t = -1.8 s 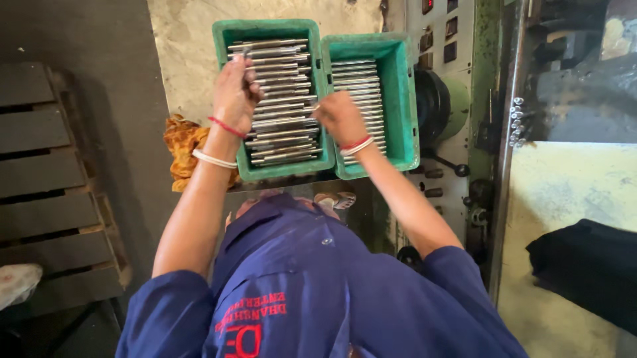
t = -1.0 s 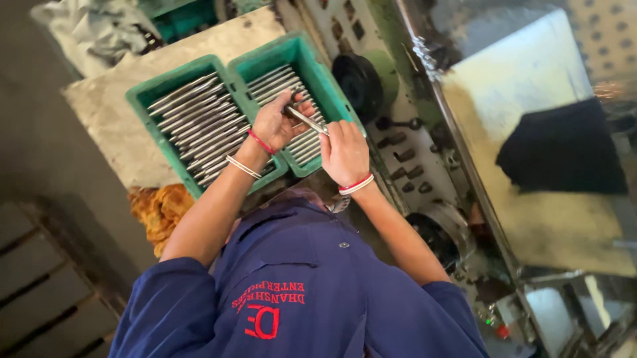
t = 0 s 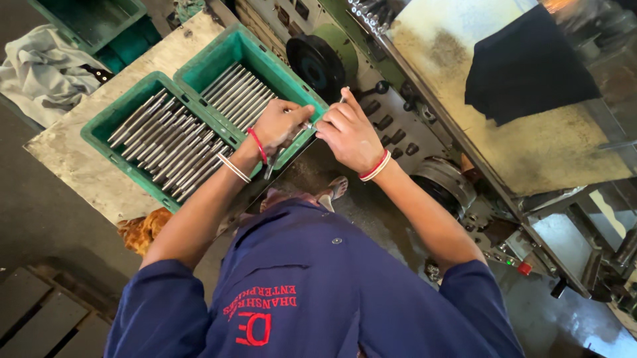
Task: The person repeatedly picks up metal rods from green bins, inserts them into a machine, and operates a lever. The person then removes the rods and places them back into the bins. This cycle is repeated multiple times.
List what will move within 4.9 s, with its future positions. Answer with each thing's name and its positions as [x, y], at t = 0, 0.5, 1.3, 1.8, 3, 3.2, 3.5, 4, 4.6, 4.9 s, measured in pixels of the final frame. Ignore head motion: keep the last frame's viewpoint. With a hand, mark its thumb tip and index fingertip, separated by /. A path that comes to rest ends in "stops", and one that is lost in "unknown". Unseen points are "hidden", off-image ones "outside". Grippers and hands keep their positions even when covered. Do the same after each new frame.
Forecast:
steel rod: [275, 159] [295, 121] [243, 140] outside hidden hidden hidden hidden [535, 70] [543, 71]
steel rod: hidden hidden hidden hidden hidden [581, 11] [570, 16] [555, 22] [555, 36] [557, 33]
small metal clamp: [297, 121] [296, 119] [226, 118] outside hidden hidden hidden hidden hidden hidden
thin metal key: [328, 112] [311, 144] [398, 219] hidden hidden hidden outside stops
left hand: [311, 109]/[303, 127] [319, 112]/[303, 132] [222, 103]/[231, 108] outside [547, 107]/[545, 106] [563, 96]/[560, 97] [590, 33]/[589, 37] [554, 13]/[545, 25] [541, 9]/[545, 27] [542, 11]/[536, 22]
right hand: [318, 136]/[318, 129] [307, 153]/[318, 167] [387, 213]/[394, 226] [555, 233]/[562, 236] outside outside outside outside outside outside

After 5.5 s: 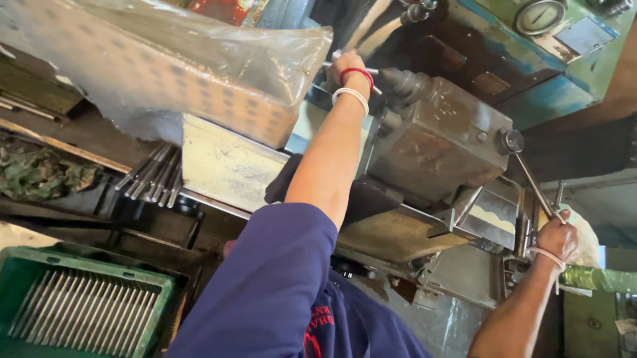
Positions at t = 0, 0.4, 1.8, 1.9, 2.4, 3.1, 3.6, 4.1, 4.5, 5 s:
steel rod: [371, 86] hidden [358, 49] [358, 49] hidden hidden hidden hidden hidden hidden
steel rod: [352, 69] hidden hidden hidden [22, 355] outside outside outside outside outside
long metal lever: [533, 185] [534, 188] [541, 225] stops
small metal clamp: [334, 60] hidden hidden [413, 86] [119, 217] [57, 296] [29, 306] outside outside outside
thin metal key: [560, 218] [560, 222] hidden hidden [407, 299] [97, 297] [76, 289] [64, 296] hidden hidden
left hand: [346, 45]/[343, 54] [339, 42]/[331, 46] unknown
right hand: [570, 206]/[556, 223] [569, 209]/[554, 226] [411, 292]/[420, 294] [426, 290]/[417, 288] [420, 288]/[415, 282] [116, 295]/[121, 305] [84, 283]/[88, 298] [69, 308]/[75, 307] [105, 270]/[92, 268] [92, 301]/[84, 299]

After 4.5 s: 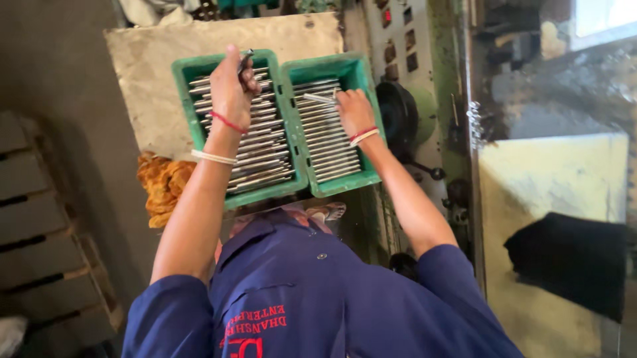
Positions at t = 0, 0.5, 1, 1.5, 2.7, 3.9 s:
steel rod: [321, 98] [319, 101] [323, 115] stops
steel rod: hidden hidden [268, 144] [295, 143] [339, 113] [328, 118]
small metal clamp: [246, 59] [216, 73] [250, 76] [278, 88] [343, 112] [336, 84]
left hand: [233, 47]/[246, 64] [219, 77]/[220, 84] [249, 79]/[249, 85] [273, 85]/[279, 96] [370, 115]/[348, 127] [341, 68]/[338, 85]
right hand: [336, 106]/[335, 97] [312, 113]/[313, 106] [287, 148]/[291, 135] [309, 156]/[320, 154] [361, 165]/[365, 162] [418, 186]/[417, 208]

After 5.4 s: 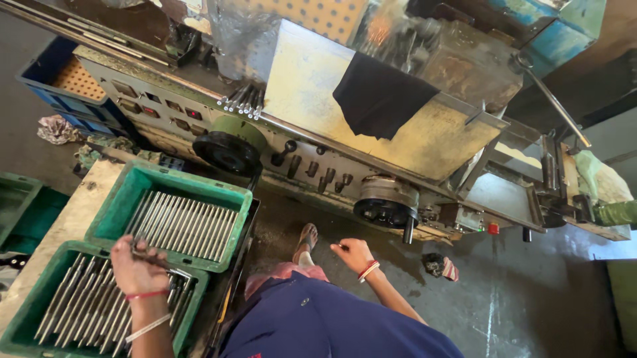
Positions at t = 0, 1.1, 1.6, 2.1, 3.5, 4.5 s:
steel rod: [163, 265] hidden hidden hidden [405, 98] [392, 93]
long metal lever: [557, 106] [556, 103] [554, 100] [549, 102] [547, 102] [543, 94]
small metal clamp: [137, 249] [432, 16] hidden hidden hidden hidden
thin metal key: [342, 248] [587, 154] [579, 157] stops
left hand: [121, 242]/[127, 239] [447, 16]/[447, 21] [420, 88]/[419, 90] [410, 104]/[410, 107] [389, 48]/[387, 53] [371, 41]/[380, 50]
right hand: [333, 246]/[344, 250] [591, 148]/[597, 152] [584, 145]/[577, 167] stops

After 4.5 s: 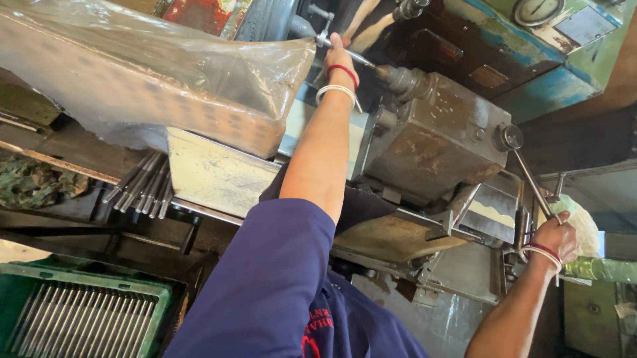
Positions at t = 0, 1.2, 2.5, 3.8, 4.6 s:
steel rod: [351, 55] hidden hidden outside outside
long metal lever: [532, 184] [526, 184] [541, 216] stops
small metal clamp: [323, 38] hidden [347, 41] outside outside
thin metal key: [557, 219] [557, 215] [430, 311] hidden hidden
left hand: [331, 29]/[346, 39] [351, 56]/[352, 63] [349, 37]/[359, 37] outside [0, 305]/[6, 317]
right hand: [568, 211]/[553, 226] [569, 203]/[553, 222] [423, 302]/[458, 319] [375, 275]/[374, 263] [429, 279]/[426, 262]

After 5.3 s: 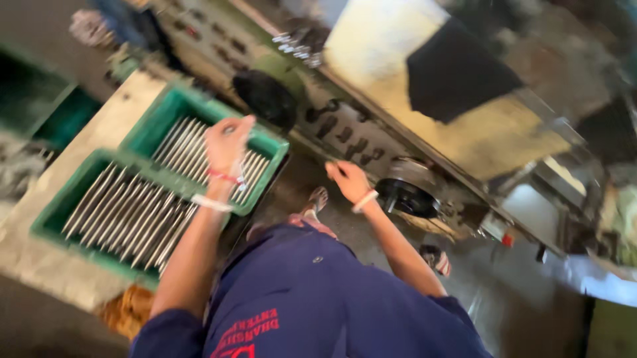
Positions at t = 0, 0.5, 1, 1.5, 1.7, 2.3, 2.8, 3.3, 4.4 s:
steel rod: [239, 177] [195, 143] [185, 187] [169, 190] [163, 185] [158, 158] [153, 163] stops
steel rod: hidden hidden hidden hidden hidden [181, 237] [188, 237] [221, 167] [218, 207]
small metal clamp: [230, 130] [215, 138] [193, 142] [160, 177] [119, 178] [91, 227] [145, 202] [207, 158] [227, 161]
thin metal key: [340, 170] [243, 143] [216, 141] hidden hidden hidden hidden hidden [257, 144]
left hand: [249, 118]/[247, 128] [229, 122]/[226, 135] [208, 130]/[211, 145] [162, 156]/[176, 169] [101, 172]/[121, 180] [83, 232]/[96, 227] [137, 199]/[147, 201] [198, 149]/[208, 151] [242, 144]/[244, 161]
right hand: [332, 169]/[338, 177] [250, 134]/[248, 150] [220, 143]/[221, 154] [203, 188]/[204, 182] [214, 174]/[207, 167] [199, 167]/[191, 165] [210, 227]/[208, 217] [229, 174]/[243, 171] [255, 171]/[253, 164]

